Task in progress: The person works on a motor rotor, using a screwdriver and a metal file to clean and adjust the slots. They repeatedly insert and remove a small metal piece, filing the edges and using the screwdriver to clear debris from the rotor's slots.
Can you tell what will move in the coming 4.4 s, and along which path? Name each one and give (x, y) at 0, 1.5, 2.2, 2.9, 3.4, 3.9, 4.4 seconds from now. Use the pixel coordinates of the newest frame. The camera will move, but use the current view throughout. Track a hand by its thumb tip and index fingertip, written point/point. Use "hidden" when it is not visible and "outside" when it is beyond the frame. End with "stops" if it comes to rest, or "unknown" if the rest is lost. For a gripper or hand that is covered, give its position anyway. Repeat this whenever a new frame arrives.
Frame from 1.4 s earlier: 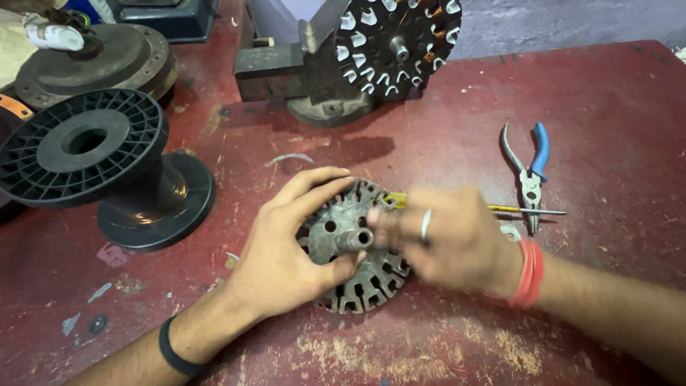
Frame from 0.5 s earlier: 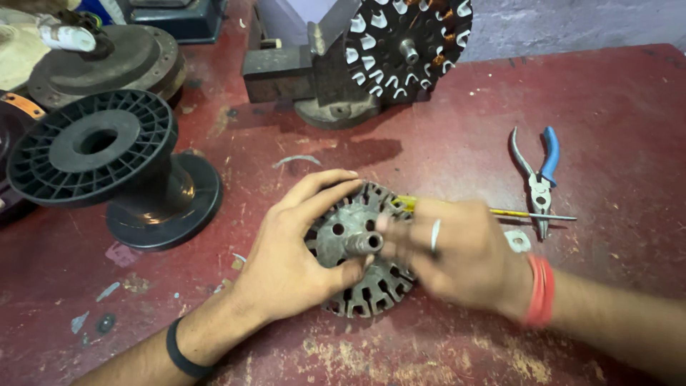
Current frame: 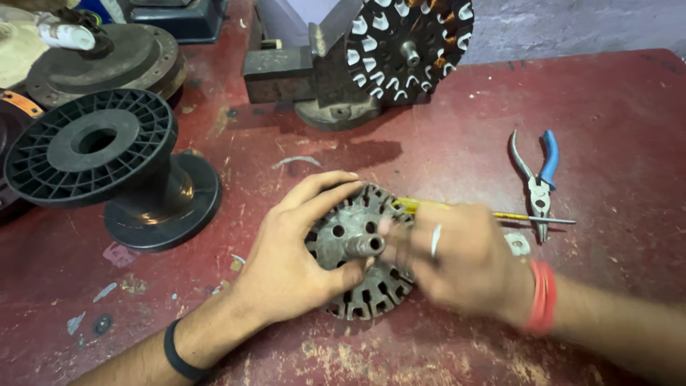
wide hacksaw blade piece: (514, 244) (514, 244) (514, 244) (514, 244) (435, 244) (430, 243) (440, 250)
left hand: (359, 267)/(357, 187) (358, 268)/(356, 187) (356, 267)/(355, 182) (374, 272)/(346, 176) (370, 261)/(351, 179) (373, 265)/(342, 167) (371, 272)/(344, 164)
right hand: (381, 238)/(377, 227) (379, 238)/(375, 222) (394, 251)/(384, 229) (453, 298)/(470, 292) (444, 267)/(426, 240) (450, 262)/(440, 249) (421, 244)/(411, 225)

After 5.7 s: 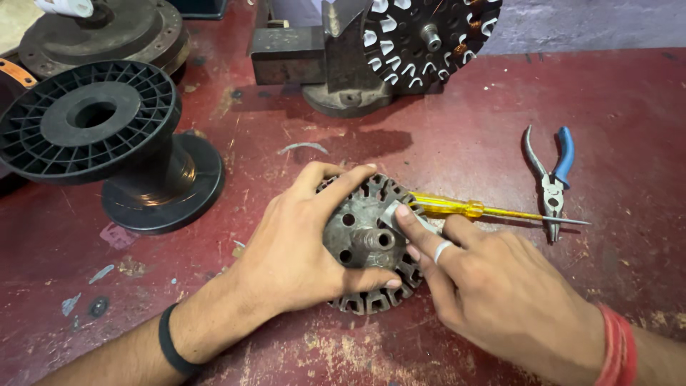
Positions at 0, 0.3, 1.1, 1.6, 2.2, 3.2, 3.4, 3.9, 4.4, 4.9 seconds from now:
wide hacksaw blade piece: (427, 227) (423, 233) (423, 234) (427, 242) (424, 237) (413, 223) (414, 223) (421, 232) (417, 230) (407, 221)
right hand: (419, 268)/(402, 213) (421, 273)/(401, 224) (424, 276)/(403, 225) (425, 274)/(404, 224) (420, 272)/(395, 221) (413, 262)/(393, 214) (411, 258)/(388, 217) (420, 268)/(396, 221) (415, 263)/(390, 222) (411, 255)/(387, 217)

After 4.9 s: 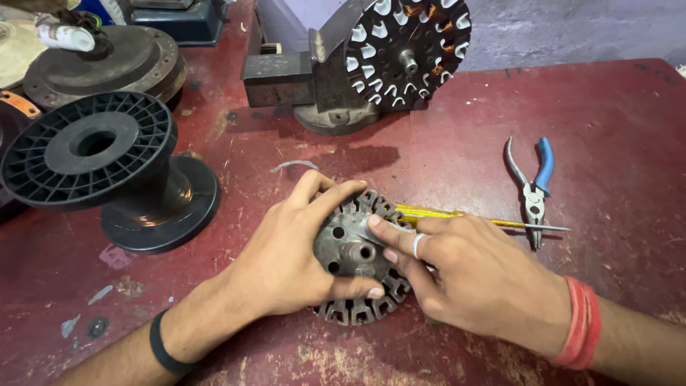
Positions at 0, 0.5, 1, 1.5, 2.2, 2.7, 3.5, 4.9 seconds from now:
wide hacksaw blade piece: (394, 234) (412, 241) (409, 238) (394, 236) (411, 240) (375, 231) (455, 181) (470, 221)
left hand: (384, 298)/(363, 183) (381, 299)/(363, 184) (379, 301)/(365, 186) (381, 301)/(368, 185) (384, 303)/(366, 186) (379, 303)/(366, 184) (380, 279)/(350, 165) (377, 271)/(356, 186)
right hand: (401, 267)/(378, 230) (410, 273)/(384, 230) (403, 270)/(381, 228) (406, 265)/(384, 230) (396, 266)/(372, 224) (395, 262)/(369, 219) (439, 188)/(447, 148) (474, 189)/(437, 183)

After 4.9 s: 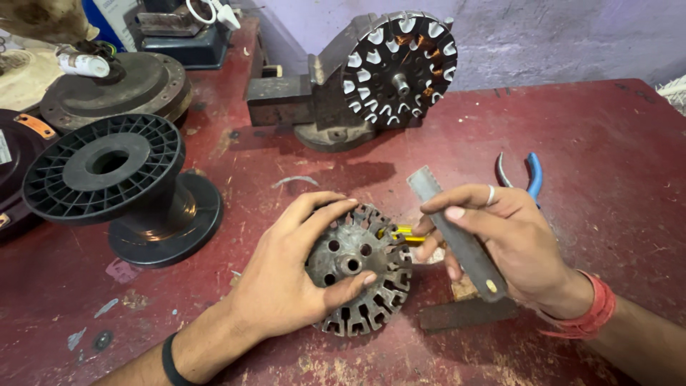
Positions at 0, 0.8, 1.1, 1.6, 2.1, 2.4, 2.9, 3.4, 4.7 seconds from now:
wide hacksaw blade piece: (458, 235) (482, 162) (463, 175) (470, 175) (436, 310) (470, 213) (440, 182) (441, 177) (438, 185)
left hand: (370, 284)/(350, 203) (347, 278)/(355, 187) (361, 210)/(367, 191) (379, 210)/(380, 227) (377, 213)/(375, 231) (380, 214)/(378, 232) (379, 212)/(386, 223) (379, 211)/(387, 223) (376, 214)/(392, 214)
right hand: (460, 205)/(426, 200) (461, 176)/(431, 185) (428, 192)/(422, 199) (424, 202)/(426, 202) (405, 288)/(392, 263) (420, 218)/(412, 218) (411, 204)/(405, 217) (396, 220)/(394, 226) (394, 219)/(394, 236)

